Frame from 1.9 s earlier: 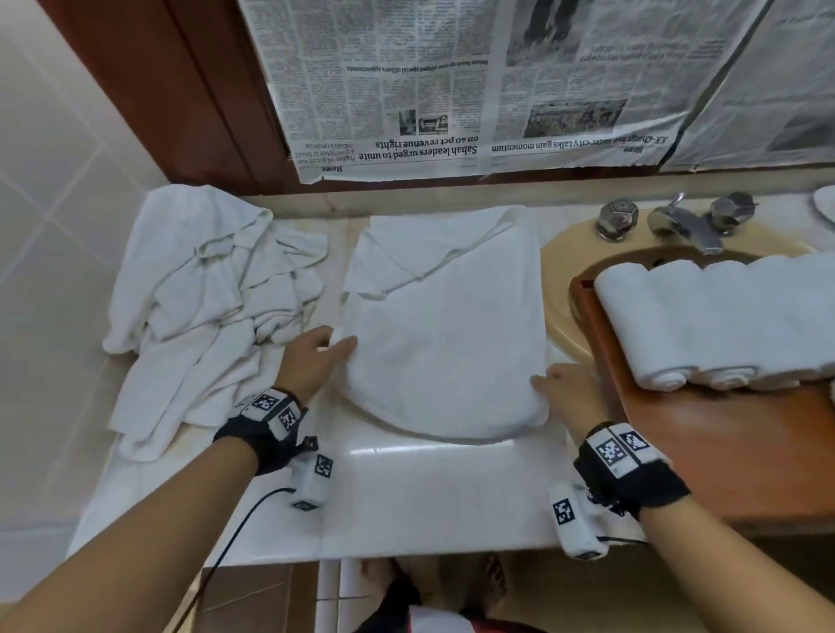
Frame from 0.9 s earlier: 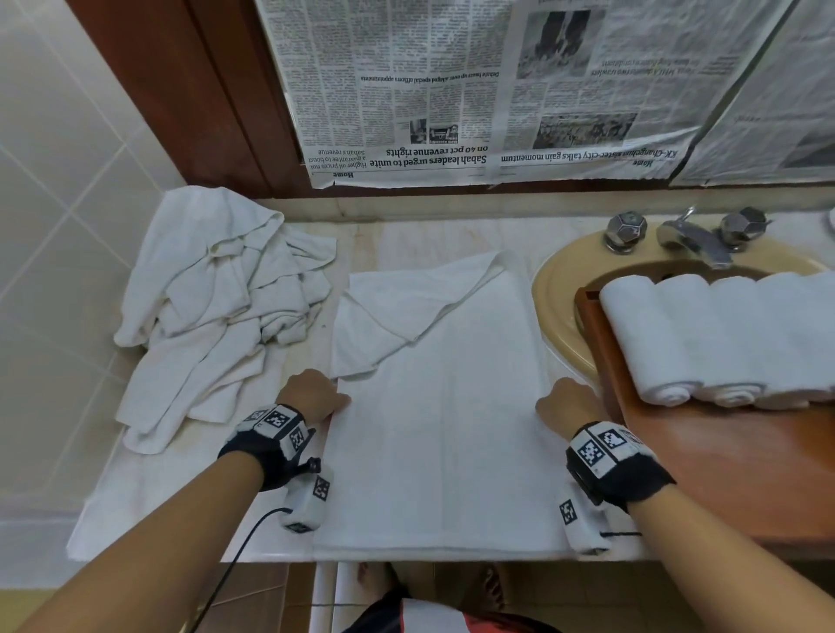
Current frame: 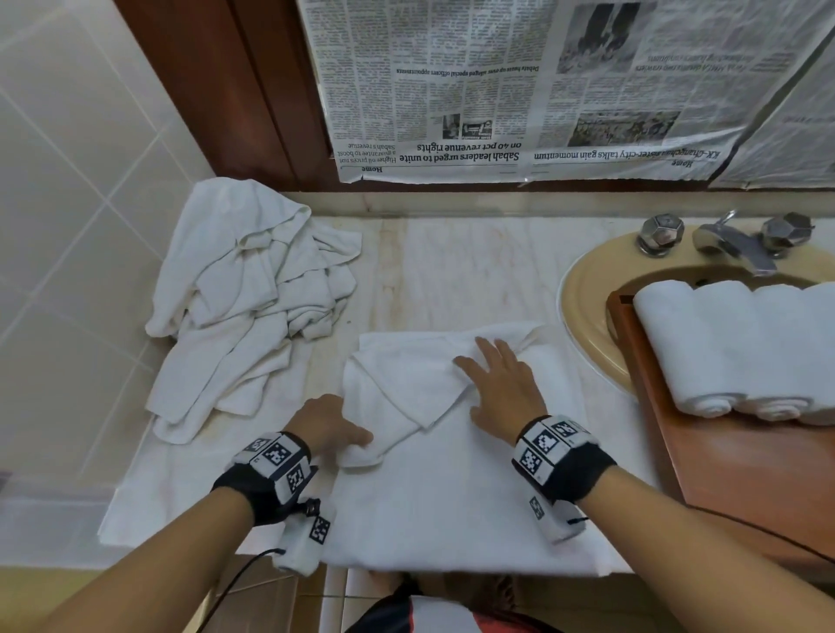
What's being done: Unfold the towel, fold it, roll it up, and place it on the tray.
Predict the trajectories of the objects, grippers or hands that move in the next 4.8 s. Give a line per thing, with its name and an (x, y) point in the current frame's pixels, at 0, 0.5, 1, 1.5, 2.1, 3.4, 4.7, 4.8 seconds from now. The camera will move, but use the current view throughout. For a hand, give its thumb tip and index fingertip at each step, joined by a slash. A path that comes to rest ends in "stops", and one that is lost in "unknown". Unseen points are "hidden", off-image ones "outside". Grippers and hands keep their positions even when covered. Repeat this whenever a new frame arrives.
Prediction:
white towel: (450, 454) (448, 454) (460, 376) (456, 389) (457, 370) stops
left hand: (372, 438)/(348, 421) (346, 374)/(341, 370) (412, 267)/(396, 239) (422, 329)/(406, 290) (426, 286)/(415, 251) (433, 266)/(418, 231) (394, 496)/(395, 400) (370, 543)/(395, 417)
right hand: (475, 402)/(458, 355) (469, 332)/(470, 340) (538, 274)/(544, 253) (489, 308)/(497, 288) (485, 272)/(495, 250) (476, 282)/(497, 254) (478, 487)/(511, 414) (492, 561)/(504, 439)

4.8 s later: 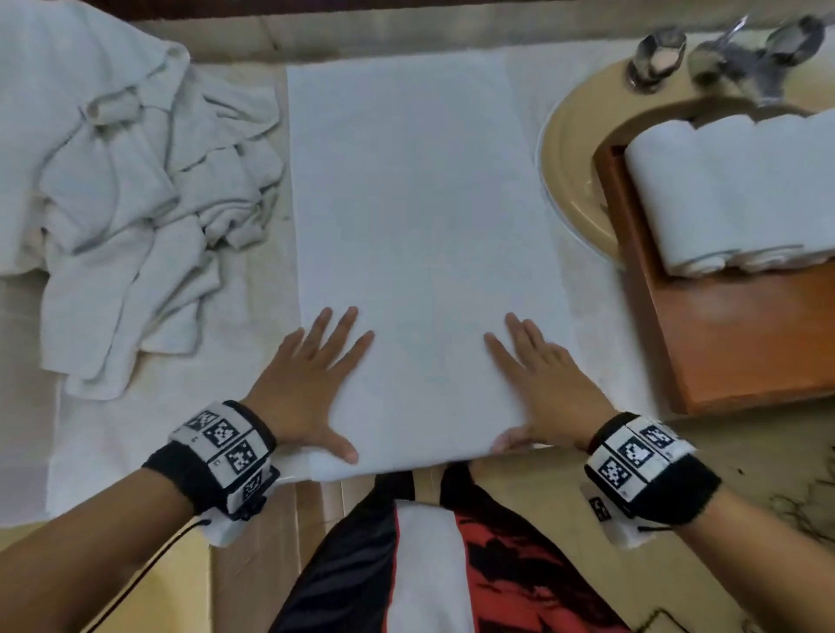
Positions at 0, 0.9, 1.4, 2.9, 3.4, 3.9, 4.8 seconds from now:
white towel: (417, 261) (417, 261) (407, 264) (409, 239) (392, 279) (398, 252) (395, 246)
left hand: (366, 458)/(368, 326) (392, 283)/(372, 250) (560, 232)/(542, 237) (501, 187)/(493, 187) (326, 241)/(323, 265) (336, 144)/(325, 168) (307, 129)/(299, 140)
right hand: (489, 447)/(490, 330) (498, 251)/(507, 249) (517, 95)/(527, 97) (484, 27)/(484, 18) (353, 180)/(348, 157) (383, 75)/(379, 57) (389, 77)/(378, 54)

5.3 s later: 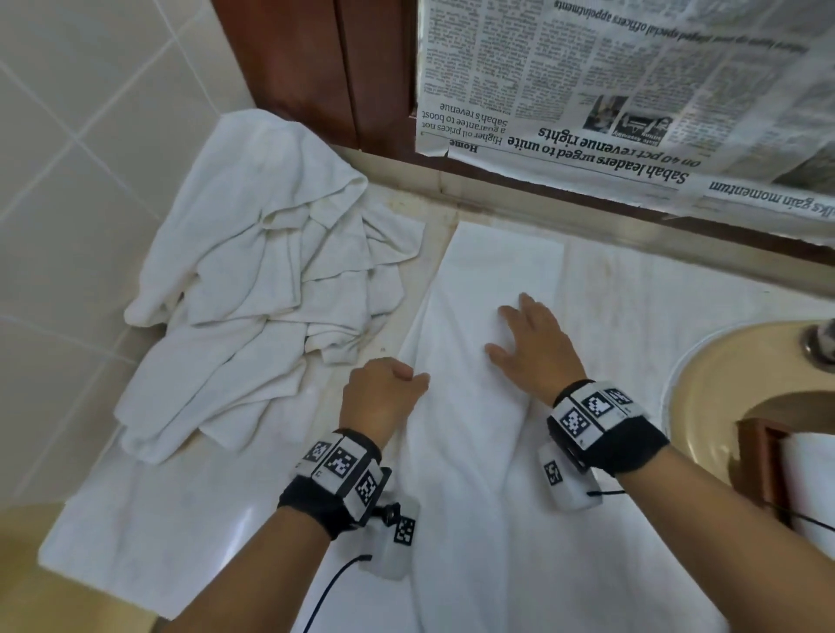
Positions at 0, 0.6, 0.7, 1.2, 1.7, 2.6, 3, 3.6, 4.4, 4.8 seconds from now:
white towel: (459, 418) (481, 455) (496, 465) (468, 467) (491, 442) (503, 414) (503, 412) (483, 463) (454, 447) (487, 455)
left hand: (424, 374)/(415, 383) (478, 468)/(466, 445) (493, 499)/(493, 461) (402, 481)/(395, 464) (480, 363)/(447, 372) (498, 287)/(484, 296) (488, 283)/(477, 291) (445, 418)/(420, 413) (418, 407)/(404, 393) (477, 517)/(440, 438)
right hand: (489, 343)/(504, 305) (513, 349)/(532, 308) (527, 351)/(546, 312) (549, 353)/(561, 311) (528, 317)/(538, 283) (509, 309)/(521, 266) (509, 310)/(516, 274) (510, 396)/(518, 353) (548, 338)/(560, 298) (557, 350)/(575, 314)

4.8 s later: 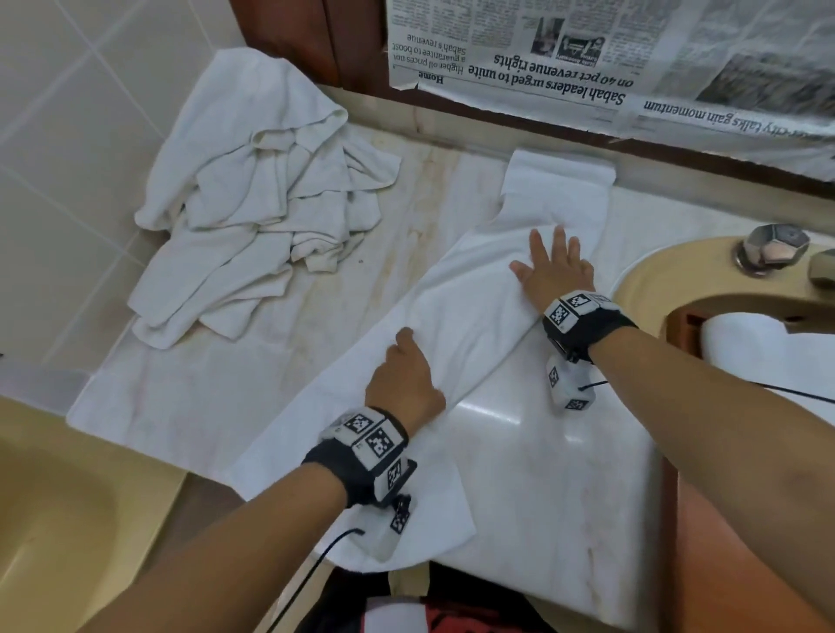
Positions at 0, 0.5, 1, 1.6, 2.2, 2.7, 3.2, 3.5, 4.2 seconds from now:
white towel: (450, 350) (453, 368) (464, 368) (472, 375) (466, 377) (471, 372) (475, 371) (470, 377) (480, 339)
left hand: (437, 390)/(408, 330) (340, 536)/(375, 494) (435, 362)/(415, 376) (447, 324)/(421, 328) (437, 323)/(419, 339) (417, 348)/(395, 361) (414, 371)/(393, 370) (425, 362)/(401, 362) (428, 403)/(413, 401)
right hand: (515, 262)/(533, 233) (522, 272)/(539, 239) (494, 294)/(522, 256) (489, 303)/(501, 267) (469, 288)/(481, 257) (477, 266)/(491, 233) (474, 287)/(491, 255) (453, 328)/(480, 282) (480, 251)/(502, 216)

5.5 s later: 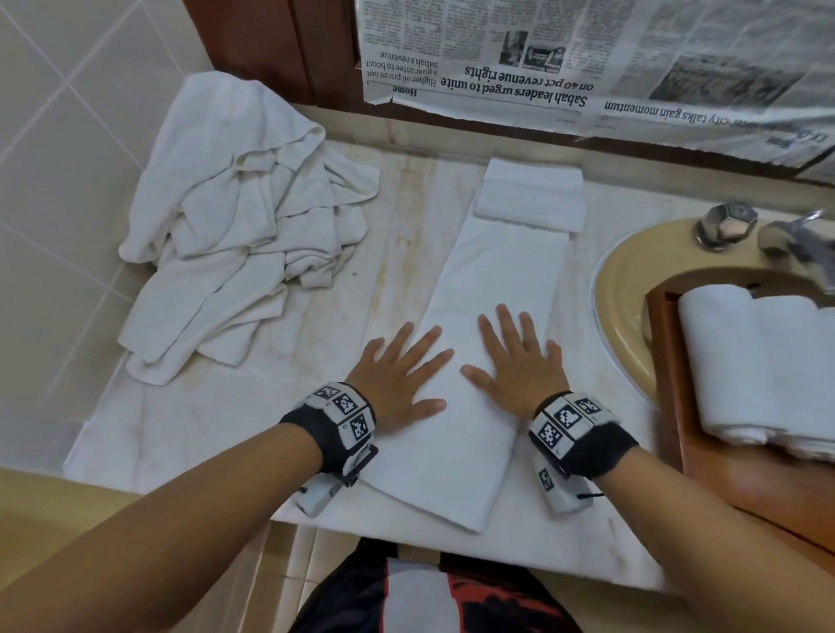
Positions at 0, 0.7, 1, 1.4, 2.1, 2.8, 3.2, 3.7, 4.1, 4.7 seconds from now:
white towel: (480, 346) (487, 336) (487, 336) (487, 336) (489, 345) (493, 346) (494, 339) (494, 342) (499, 332) (498, 332)
left hand: (443, 401)/(449, 350) (456, 402)/(457, 348) (441, 400)/(447, 346) (437, 475)/(448, 413) (459, 535)/(477, 466) (423, 516)/(428, 491) (421, 460)/(428, 450) (407, 501)/(411, 487) (424, 442)/(401, 467) (414, 466)/(433, 463)
right hand: (465, 367)/(483, 320) (468, 423)/(517, 391) (475, 443)/(518, 406) (505, 479)/(526, 439) (506, 520)/(500, 504) (514, 514)/(507, 503) (528, 497)/(522, 494) (511, 532)/(503, 511) (524, 488)/(519, 483) (507, 501)/(497, 483)

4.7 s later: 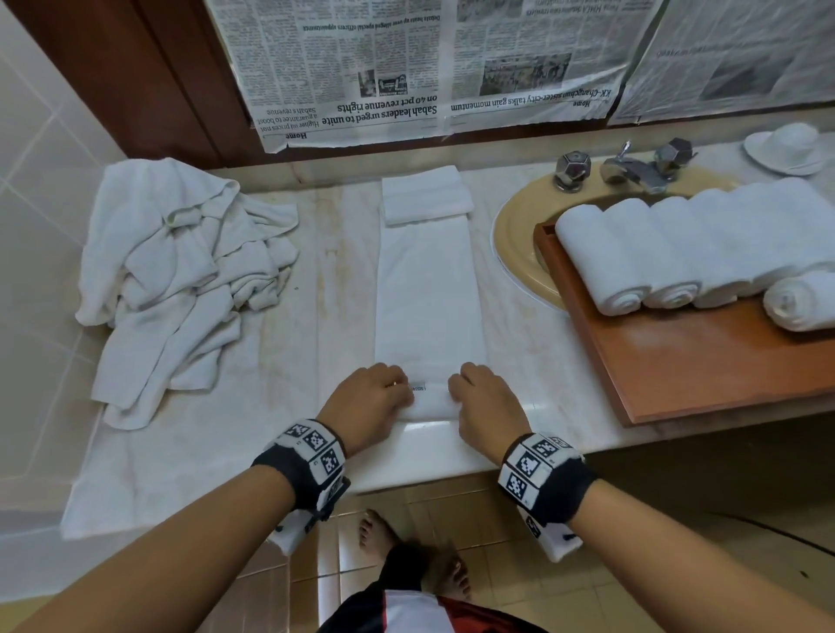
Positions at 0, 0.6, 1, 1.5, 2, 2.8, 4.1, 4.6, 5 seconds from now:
white towel: (429, 298) (430, 293) (429, 293) (426, 298) (428, 295) (426, 301) (429, 322) stops
left hand: (389, 419)/(403, 409) (411, 380)/(407, 379) (417, 417)/(415, 395) (418, 387)/(420, 375) (420, 383)/(420, 377) (408, 360)/(410, 355) (408, 419)/(419, 368) (407, 395)/(405, 369) (406, 357)/(399, 340)
right hand: (473, 418)/(459, 405) (469, 381)/(458, 377) (457, 419)/(454, 396) (453, 389)/(449, 376) (447, 387)/(445, 372) (453, 352)/(442, 345) (454, 360)/(443, 351) (435, 390)/(439, 372) (426, 358)/(433, 350)

